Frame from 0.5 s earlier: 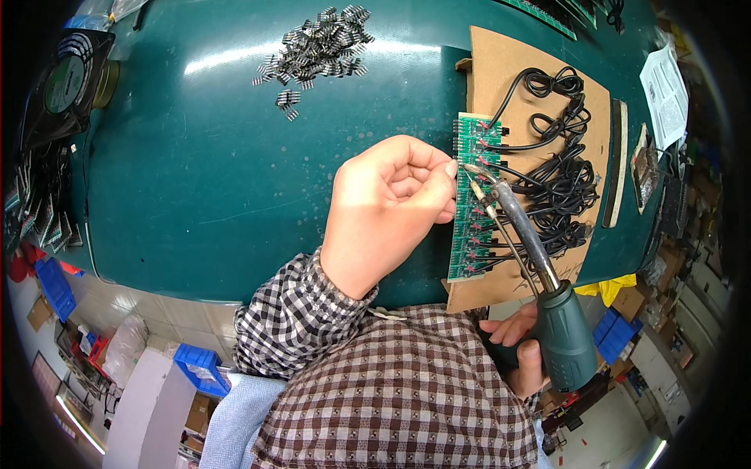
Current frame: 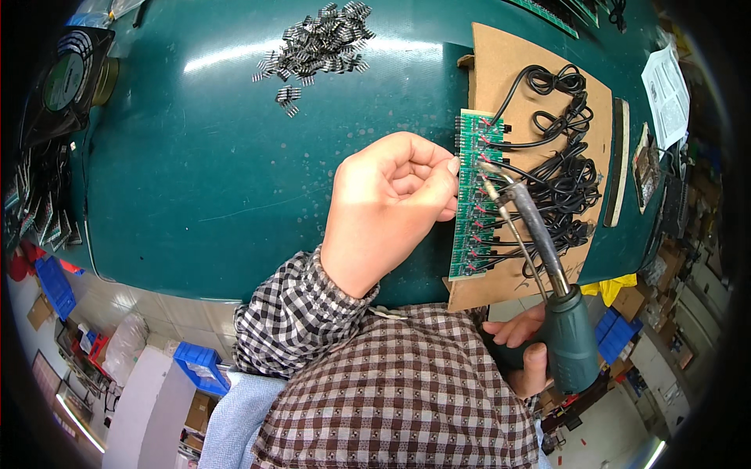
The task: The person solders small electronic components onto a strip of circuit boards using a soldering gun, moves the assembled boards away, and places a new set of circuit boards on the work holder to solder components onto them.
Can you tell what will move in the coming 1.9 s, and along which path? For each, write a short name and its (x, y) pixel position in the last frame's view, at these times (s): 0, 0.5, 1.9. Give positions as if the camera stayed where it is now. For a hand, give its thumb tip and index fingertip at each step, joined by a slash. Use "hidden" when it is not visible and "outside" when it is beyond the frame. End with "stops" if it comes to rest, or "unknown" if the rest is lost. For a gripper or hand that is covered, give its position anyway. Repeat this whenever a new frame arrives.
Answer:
right hand: (537, 349)/(519, 320) (538, 341)/(532, 293) (542, 349)/(534, 300)

